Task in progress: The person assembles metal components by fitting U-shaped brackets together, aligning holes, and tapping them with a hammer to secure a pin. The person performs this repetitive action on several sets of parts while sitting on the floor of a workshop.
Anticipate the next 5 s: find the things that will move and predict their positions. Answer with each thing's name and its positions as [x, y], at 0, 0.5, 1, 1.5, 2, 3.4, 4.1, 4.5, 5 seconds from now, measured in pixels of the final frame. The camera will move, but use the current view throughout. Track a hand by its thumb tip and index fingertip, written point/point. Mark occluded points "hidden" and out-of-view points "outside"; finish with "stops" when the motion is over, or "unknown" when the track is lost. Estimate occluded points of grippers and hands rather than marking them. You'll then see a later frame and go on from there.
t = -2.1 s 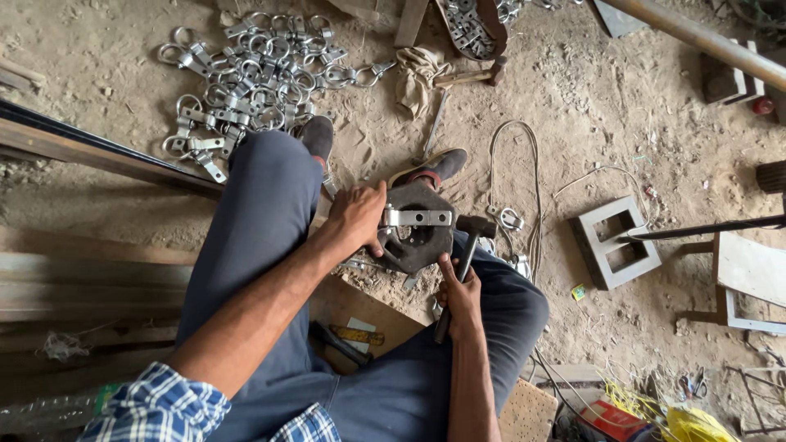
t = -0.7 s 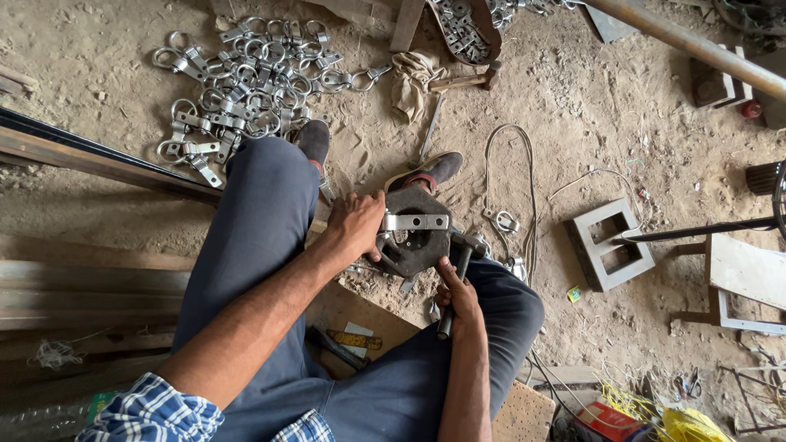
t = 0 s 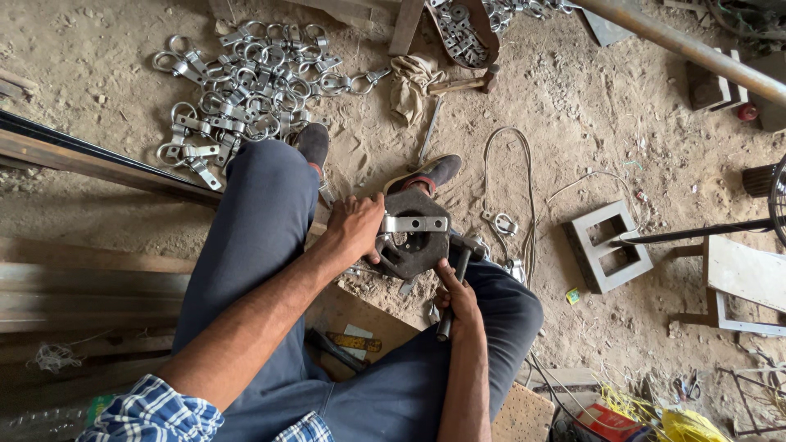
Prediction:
steel-handled hammer: [459, 273] [460, 272] [462, 270] [463, 262] [539, 245] [464, 268] [426, 274] stops
left hand: [378, 265]/[375, 191] [378, 264]/[375, 191] [375, 260]/[374, 192] [364, 223]/[372, 201] [362, 216]/[366, 206] [361, 221]/[369, 209] [362, 238]/[377, 192] stops
right hand: [442, 262]/[442, 270] [443, 261]/[442, 270] [441, 261]/[443, 274] [453, 279]/[449, 285] [492, 284]/[491, 284] [465, 285]/[449, 292] [429, 284]/[411, 295] stops

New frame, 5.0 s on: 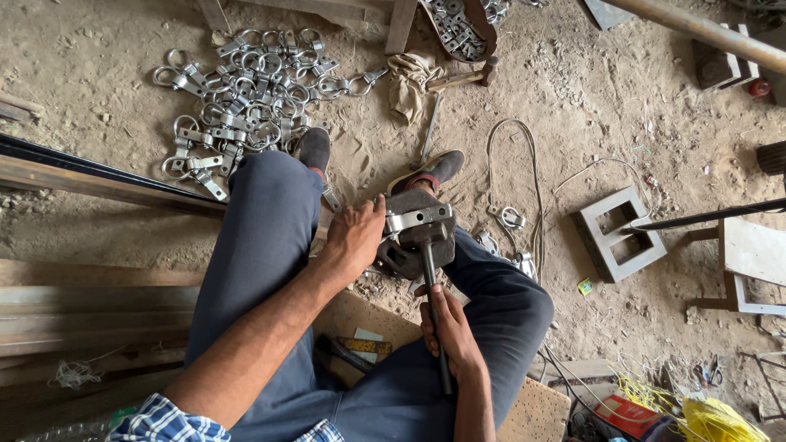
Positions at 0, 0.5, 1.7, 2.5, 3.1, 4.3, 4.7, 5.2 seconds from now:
steel-handled hammer: [430, 276] [430, 276] [430, 276] [463, 278] [574, 273] [503, 274] [486, 267] [451, 287]
silver U-bracket with ring: [410, 219] [409, 218] [411, 217] [397, 225] [395, 222] [400, 227] stops
left hand: [364, 239]/[376, 194] [365, 243]/[377, 194] [371, 233]/[381, 200] [364, 219]/[348, 196] [368, 204]/[361, 212] [370, 211]/[361, 226] [368, 210]/[359, 224] [369, 213]/[360, 214]
right hand: [437, 285]/[415, 297] [437, 284]/[414, 297] [437, 290]/[416, 296] [459, 289]/[445, 288] [520, 291]/[518, 286] [495, 287]/[482, 293] [458, 288]/[463, 288] [450, 304]/[437, 311]

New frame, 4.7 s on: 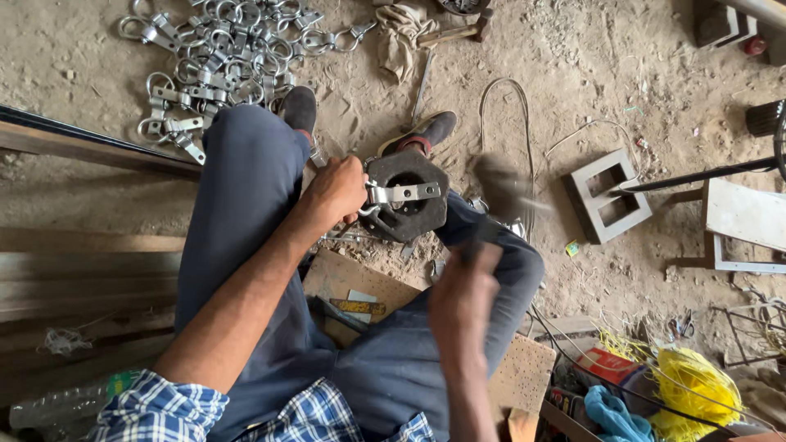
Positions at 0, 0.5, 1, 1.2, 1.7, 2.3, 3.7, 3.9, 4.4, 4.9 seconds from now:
steel-handled hammer: [488, 233] [451, 255] [436, 254] [436, 255] [439, 254] stops
silver U-bracket with ring: [398, 194] [402, 193] [403, 195] [403, 195] [398, 182] [396, 176] stops
left hand: [364, 178]/[356, 192] [365, 180]/[356, 183] [375, 224]/[364, 168] [372, 222]/[364, 172] [375, 193]/[361, 183] [362, 216]/[362, 165] stops
right hand: [460, 255]/[464, 255] [450, 271]/[437, 278] [443, 266]/[424, 279] [443, 267]/[424, 280] [446, 266]/[425, 279] stops

